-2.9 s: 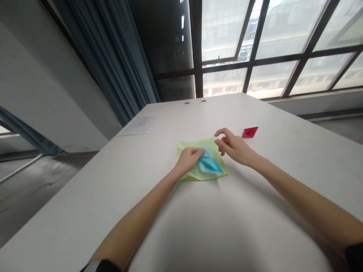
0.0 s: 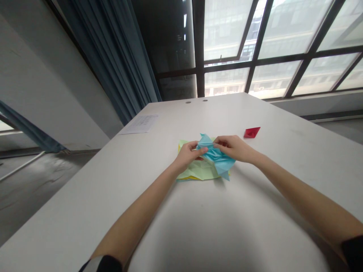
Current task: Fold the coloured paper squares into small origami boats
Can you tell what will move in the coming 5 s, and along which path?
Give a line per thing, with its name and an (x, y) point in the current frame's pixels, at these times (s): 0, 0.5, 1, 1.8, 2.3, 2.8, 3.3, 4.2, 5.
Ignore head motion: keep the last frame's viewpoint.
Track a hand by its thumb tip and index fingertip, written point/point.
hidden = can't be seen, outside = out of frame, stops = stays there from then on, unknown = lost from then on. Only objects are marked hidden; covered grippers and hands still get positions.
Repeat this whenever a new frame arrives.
light blue origami paper: (216, 156) (213, 143) (209, 143) (200, 140) (204, 141) (216, 146) (217, 139) (206, 159) (206, 161)
left hand: (209, 149)/(208, 147) (199, 145)/(195, 142) (196, 143)/(193, 142) (188, 141)/(185, 142) (188, 141)/(181, 135) (208, 153)/(209, 147) (200, 150)/(204, 151) (199, 176)/(196, 170) (203, 184)/(204, 160)
right hand: (216, 147)/(214, 149) (223, 136)/(222, 131) (218, 143)/(217, 141) (218, 142)/(213, 136) (218, 139)/(219, 139) (219, 138)/(220, 138) (225, 132)/(224, 132) (219, 150)/(216, 149) (218, 169)/(217, 148)

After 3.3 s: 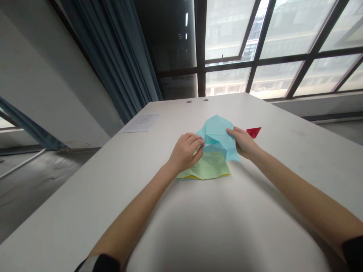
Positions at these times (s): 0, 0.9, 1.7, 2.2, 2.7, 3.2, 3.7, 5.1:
light blue origami paper: (218, 136) (207, 156) (207, 158) (201, 157) (204, 160) stops
red origami paper: (254, 132) (254, 132) (254, 132) (252, 131) (222, 136) (205, 142) (212, 149) (213, 155)
green and yellow paper stack: (206, 165) (206, 165) (206, 165) (222, 175) (195, 177) stops
left hand: (201, 148)/(204, 149) (200, 173)/(196, 168) (203, 181)/(204, 159) (201, 181)/(205, 160) (205, 165)/(204, 159) (201, 143)/(199, 139) (207, 153)/(205, 143) (211, 152)/(210, 157)
right hand: (225, 131)/(225, 131) (219, 149)/(216, 148) (218, 167)/(217, 147) (237, 140)/(239, 137) (229, 137)/(226, 133) (213, 154)/(211, 149) (215, 150)/(216, 152) (215, 139)/(217, 143)

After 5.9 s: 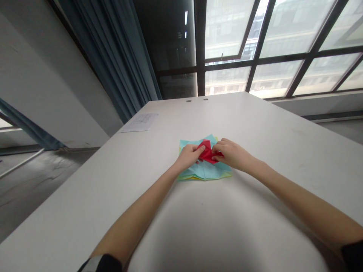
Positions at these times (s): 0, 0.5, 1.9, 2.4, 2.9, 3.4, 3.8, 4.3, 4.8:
red origami paper: (208, 152) (201, 145) (210, 152) (212, 154) (213, 151) (206, 154) (211, 153) (207, 139) (204, 141)
left hand: (205, 147)/(205, 156) (195, 142)/(196, 146) (202, 138)/(204, 147) (209, 150)/(208, 142) (205, 152)/(207, 144) (201, 147)/(207, 146) (204, 147)/(208, 149) (193, 140)/(194, 140) (196, 141)/(196, 142)
right hand: (215, 157)/(215, 157) (213, 151)/(211, 154) (214, 157)/(208, 151) (213, 154)/(208, 147) (217, 151)/(209, 148) (212, 151)/(211, 153) (212, 147)/(213, 151) (222, 133)/(222, 137) (214, 144)/(219, 130)

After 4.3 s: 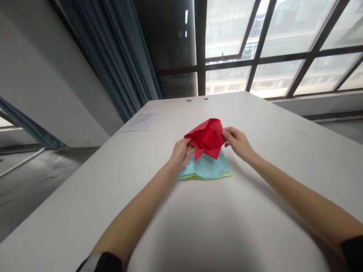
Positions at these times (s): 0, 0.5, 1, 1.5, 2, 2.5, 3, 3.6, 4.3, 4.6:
red origami paper: (207, 138) (204, 140) (201, 140) (214, 146) (216, 144) (211, 139) (204, 151) (201, 157) stops
left hand: (193, 139)/(194, 139) (196, 140)/(195, 141) (189, 139)/(189, 138) (198, 141)/(190, 135) (203, 148)/(201, 148) (184, 138)/(183, 140) (177, 131)/(176, 132) (184, 153)/(181, 134) (205, 176)/(201, 152) (200, 178)/(198, 152)
right hand: (222, 132)/(222, 136) (214, 142)/(218, 129) (219, 144)/(217, 134) (219, 134)/(217, 138) (221, 132)/(220, 136) (224, 135)/(222, 137) (220, 142)/(217, 144) (218, 155)/(217, 139) (216, 168)/(214, 149) (222, 176)/(215, 149)

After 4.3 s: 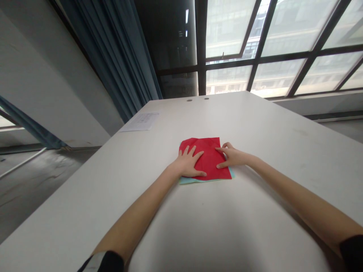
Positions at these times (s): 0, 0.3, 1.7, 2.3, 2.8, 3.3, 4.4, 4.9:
light blue origami paper: (188, 181) (188, 181) hidden (162, 160) (152, 158) (159, 152) (153, 158) (153, 158)
red origami paper: (205, 159) (204, 160) hidden (155, 145) (144, 145) (138, 145) (136, 147) (136, 147)
green and yellow paper stack: hidden hidden hidden (163, 163) (156, 161) stops
right hand: (218, 168)/(215, 149) (224, 177)/(216, 149) (225, 163)/(219, 156) (168, 153)/(170, 149) (156, 148)/(160, 147) (201, 154)/(196, 149) (238, 161)/(230, 146) unknown

